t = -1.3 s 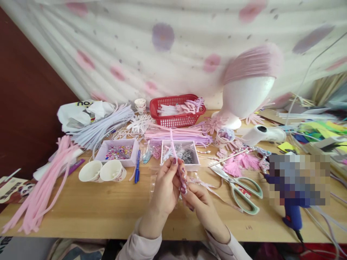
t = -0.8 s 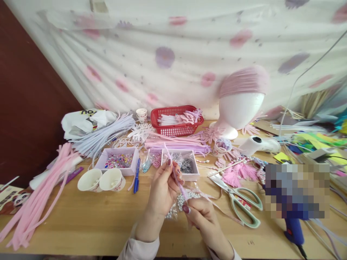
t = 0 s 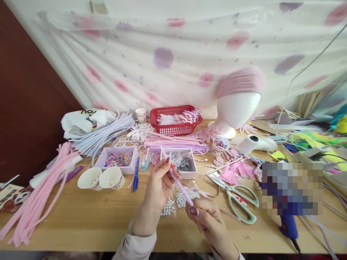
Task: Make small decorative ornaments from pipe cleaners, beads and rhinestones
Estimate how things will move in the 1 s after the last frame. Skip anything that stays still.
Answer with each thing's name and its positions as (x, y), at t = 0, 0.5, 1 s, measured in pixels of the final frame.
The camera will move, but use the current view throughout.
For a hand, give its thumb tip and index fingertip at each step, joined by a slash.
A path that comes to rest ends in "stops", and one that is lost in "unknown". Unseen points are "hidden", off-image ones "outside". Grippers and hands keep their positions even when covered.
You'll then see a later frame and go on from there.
lilac-pink pipe cleaner: (181, 186) (184, 185) (179, 176)
left hand: (174, 162)/(170, 164) (173, 162)/(169, 162) (181, 164)/(178, 169)
right hand: (190, 207)/(203, 230) (197, 206)/(210, 230) (193, 200)/(201, 225)

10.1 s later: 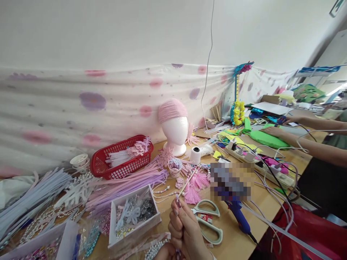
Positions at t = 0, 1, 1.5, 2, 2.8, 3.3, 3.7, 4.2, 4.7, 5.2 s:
lilac-pink pipe cleaner: (177, 231) (176, 246) (175, 250) (172, 247) (146, 222) (142, 226) (146, 220) (116, 239) (119, 255) (123, 255)
right hand: (176, 201)/(175, 211) (176, 199)/(178, 208) (174, 204)/(175, 216) (170, 198)/(170, 210) (160, 245)/outside (165, 250)/outside (177, 219)/(174, 222) (146, 241)/(144, 239) outside outside

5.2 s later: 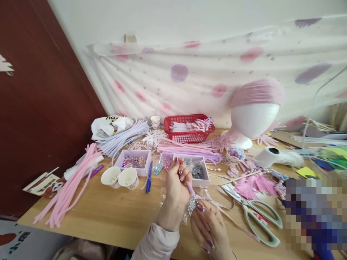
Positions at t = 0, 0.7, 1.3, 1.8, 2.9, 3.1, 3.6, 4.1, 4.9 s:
lilac-pink pipe cleaner: (189, 186) (190, 184) (188, 182) (187, 182) (194, 187) (192, 186) (194, 192) (223, 204) (235, 204)
left hand: (180, 161)/(180, 162) (187, 159)/(190, 167) (181, 162)/(188, 174) (176, 161)/(186, 174) (190, 166)/(196, 173) (184, 167)/(192, 174) (190, 169)/(191, 174) (222, 203)/(229, 209) (239, 199)/(230, 215)
right hand: (197, 201)/(204, 224) (197, 199)/(193, 210) (201, 204)/(198, 213) (208, 212)/(207, 223) (204, 212)/(201, 219) (203, 215)/(203, 224) (211, 217)/(208, 229) (238, 194)/(229, 196) (247, 183)/(250, 184)

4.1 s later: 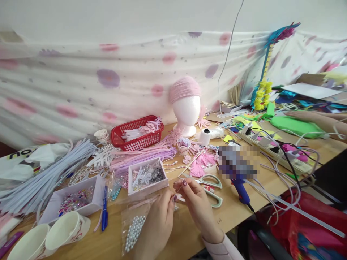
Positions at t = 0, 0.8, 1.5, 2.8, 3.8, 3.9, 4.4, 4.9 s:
lilac-pink pipe cleaner: (176, 196) (182, 193) (179, 190) (185, 195) (157, 197) (157, 193) (163, 197) (164, 198)
left hand: (176, 196)/(181, 199) (183, 187)/(184, 203) (179, 188)/(182, 200) (184, 196)/(184, 206) (156, 202)/(159, 209) (155, 199)/(158, 204) (160, 202)/(163, 212) (153, 200)/(155, 210)
right hand: (183, 182)/(180, 185) (186, 170)/(189, 169) (180, 170)/(185, 173) (191, 164)/(195, 162) (220, 137)/(221, 136) (204, 144)/(203, 142) (169, 192)/(161, 188) (174, 195)/(172, 196)

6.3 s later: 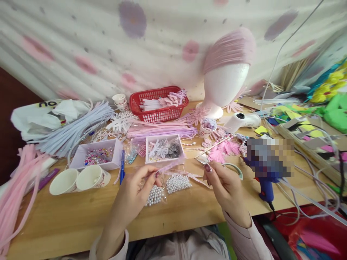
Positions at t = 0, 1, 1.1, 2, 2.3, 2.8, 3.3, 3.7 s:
lilac-pink pipe cleaner: (169, 167) (177, 163) (178, 165) (187, 177) (189, 180) (184, 188) (172, 183) (172, 185)
left hand: (156, 174)/(161, 176) (173, 172)/(174, 175) (175, 174)/(176, 177) (186, 183)/(188, 190) (190, 188)/(191, 195) (188, 177)/(184, 183) (172, 182)/(175, 180) (173, 185)/(172, 181)
right hand: (205, 168)/(204, 181) (179, 169)/(180, 167) (178, 170)/(180, 168) (187, 181)/(182, 187) (191, 182)/(186, 185) (184, 181)/(182, 191) (175, 186)/(175, 191) (176, 188)/(174, 190)

